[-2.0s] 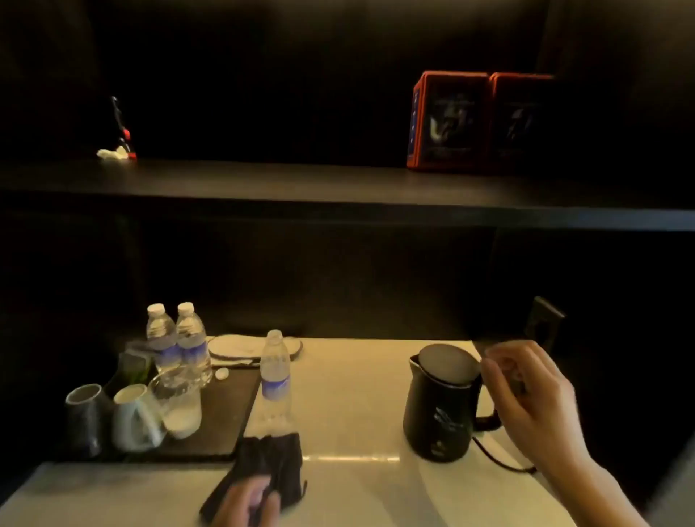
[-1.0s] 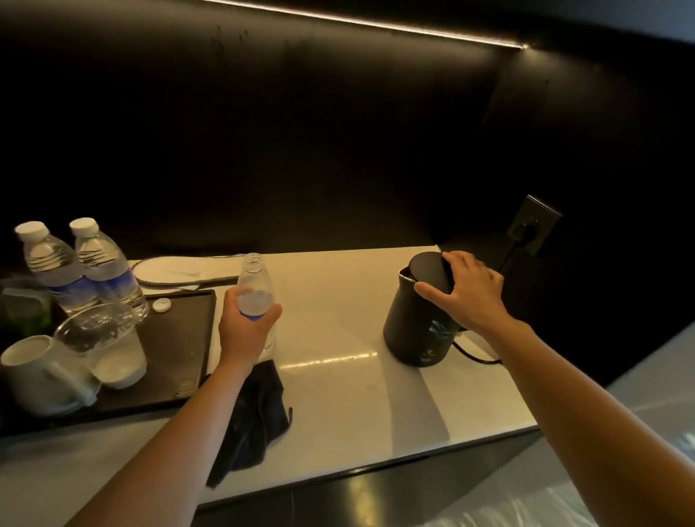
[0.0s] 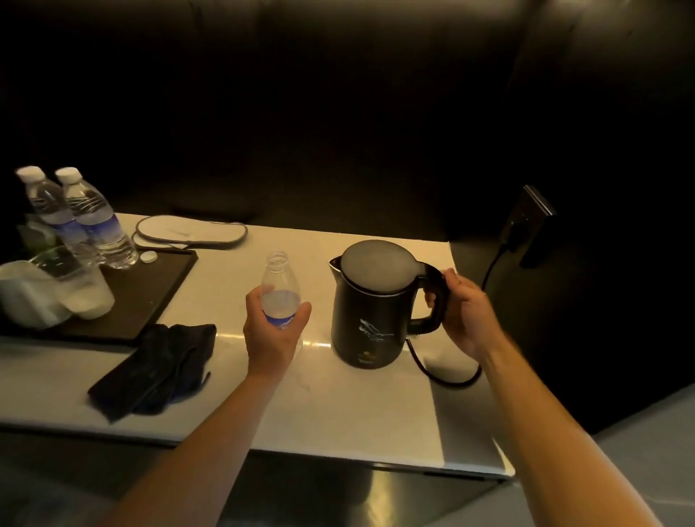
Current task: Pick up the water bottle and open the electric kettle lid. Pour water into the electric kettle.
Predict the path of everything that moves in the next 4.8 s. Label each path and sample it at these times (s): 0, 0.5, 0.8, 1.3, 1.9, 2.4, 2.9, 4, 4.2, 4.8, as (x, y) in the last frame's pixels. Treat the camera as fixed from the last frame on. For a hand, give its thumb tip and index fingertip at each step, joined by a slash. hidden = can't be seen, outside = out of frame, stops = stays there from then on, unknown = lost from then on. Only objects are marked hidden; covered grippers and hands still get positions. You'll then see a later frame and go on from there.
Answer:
uncapped clear water bottle with blue label: (281, 308) (278, 307) (280, 308) (279, 308) (292, 280) (296, 265) (295, 248) (326, 232) (331, 235) (285, 258)
left hand: (306, 304)/(270, 284) (304, 302)/(266, 286) (305, 303)/(269, 285) (305, 303)/(268, 284) (315, 288)/(293, 249) (328, 279)/(323, 238) (326, 273)/(325, 237) (342, 263)/(342, 225) (344, 266)/(346, 226) (315, 284)/(312, 233)
right hand: (446, 273)/(428, 285) (439, 267)/(417, 266) (447, 272)/(427, 292) (439, 262)/(417, 260) (429, 250)/(423, 230) stops

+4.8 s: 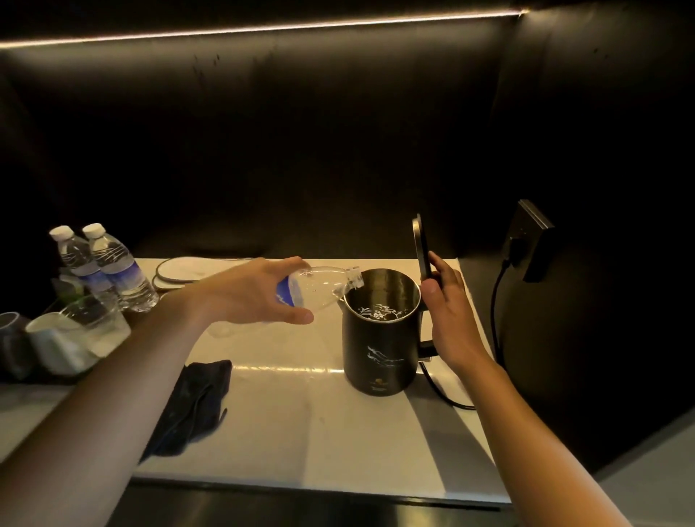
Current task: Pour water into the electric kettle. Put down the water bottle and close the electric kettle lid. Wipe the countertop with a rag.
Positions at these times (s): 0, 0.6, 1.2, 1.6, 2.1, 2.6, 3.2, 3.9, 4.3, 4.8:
uncapped clear water bottle with blue label: (288, 292) (256, 302) stops
black electric kettle with hinged lid: (381, 332) (370, 331) (367, 330) (368, 329) (368, 325) (364, 331) (365, 330) (373, 325) stops
dark cloth rag: (193, 406) (193, 406) (193, 406) (193, 406) (193, 406) (193, 406) (177, 411) (322, 327) (335, 319) (341, 320)
left hand: (318, 316)/(313, 266) (277, 306)/(255, 280) (284, 346)/(265, 319) (348, 325)/(348, 302) (346, 320)/(344, 297) (243, 356)/(240, 345) (210, 399)/(223, 375) (345, 328)/(335, 301) (331, 321)/(341, 307) (336, 313)/(351, 298)
right hand: (423, 274)/(424, 251) (431, 272)/(421, 257) (438, 267)/(420, 255) (390, 279)/(402, 252) (367, 297)/(395, 262) (352, 305)/(391, 268) (354, 299)/(398, 272) (375, 288)/(410, 275) (372, 287)/(408, 275) (374, 288)/(404, 276)

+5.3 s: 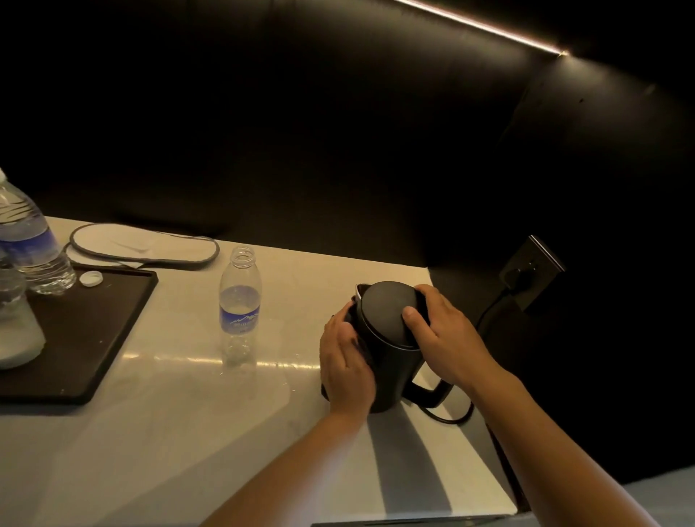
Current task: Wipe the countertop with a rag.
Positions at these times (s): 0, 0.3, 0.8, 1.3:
dark cloth rag: (345, 337) (343, 343) (340, 344) (346, 353)
left hand: (344, 325)/(356, 301) (347, 308)/(368, 326) (352, 308)/(369, 327) (333, 347)/(346, 327)

